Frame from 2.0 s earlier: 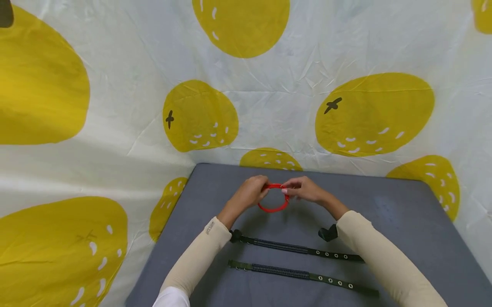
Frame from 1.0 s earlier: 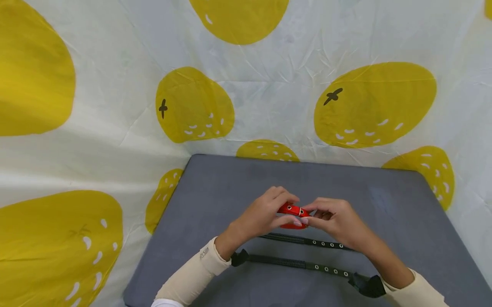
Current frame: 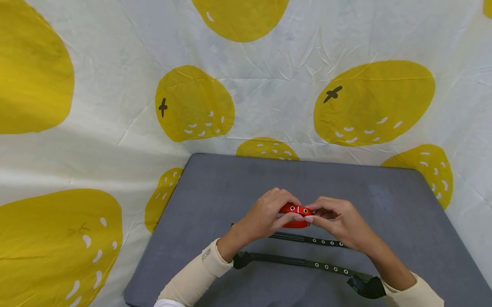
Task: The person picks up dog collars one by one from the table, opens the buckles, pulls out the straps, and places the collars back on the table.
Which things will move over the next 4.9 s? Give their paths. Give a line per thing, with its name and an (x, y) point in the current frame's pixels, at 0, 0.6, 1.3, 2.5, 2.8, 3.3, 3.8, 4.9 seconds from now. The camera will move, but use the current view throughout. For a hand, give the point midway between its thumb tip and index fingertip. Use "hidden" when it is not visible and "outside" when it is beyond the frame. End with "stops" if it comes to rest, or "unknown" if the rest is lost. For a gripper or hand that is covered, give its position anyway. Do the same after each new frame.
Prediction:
red dog collar: (295, 216) (294, 214) (296, 218) (305, 219) (300, 221) (299, 222) (299, 221) (297, 214)
left hand: (306, 215) (302, 213) (305, 219) (311, 221) (311, 223) (309, 223) (308, 224) (300, 217)
right hand: (311, 219) (316, 218) (318, 219) (331, 220) (325, 226) (326, 226) (321, 227) (318, 213)

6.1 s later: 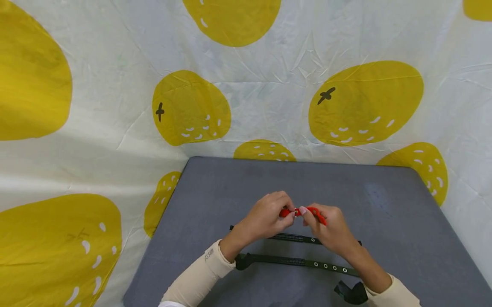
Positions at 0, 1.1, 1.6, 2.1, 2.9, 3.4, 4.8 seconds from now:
red dog collar: (298, 214) (296, 215) (285, 210) (287, 212) (289, 212) stops

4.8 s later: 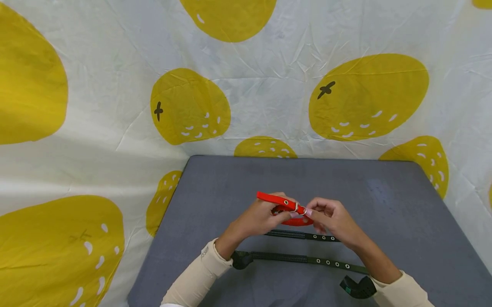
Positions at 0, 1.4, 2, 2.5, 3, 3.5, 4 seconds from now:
red dog collar: (292, 211) (293, 213) (293, 214) (295, 218) (299, 216) (303, 215) (301, 227)
left hand: (303, 214) (308, 219) (305, 220) (307, 223) (306, 218) (305, 207) (298, 205)
right hand: (313, 216) (313, 218) (316, 221) (315, 222) (324, 216) (330, 213) (336, 209)

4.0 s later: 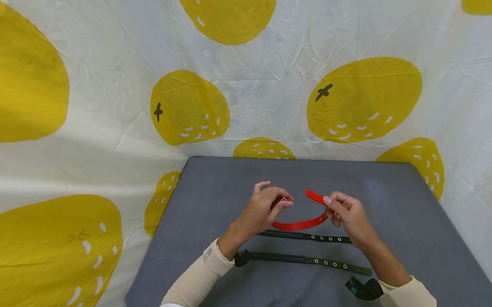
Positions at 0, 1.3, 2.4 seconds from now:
red dog collar: (299, 224) (297, 197) hidden
left hand: (296, 203) (247, 173) unknown
right hand: (334, 207) (356, 183) unknown

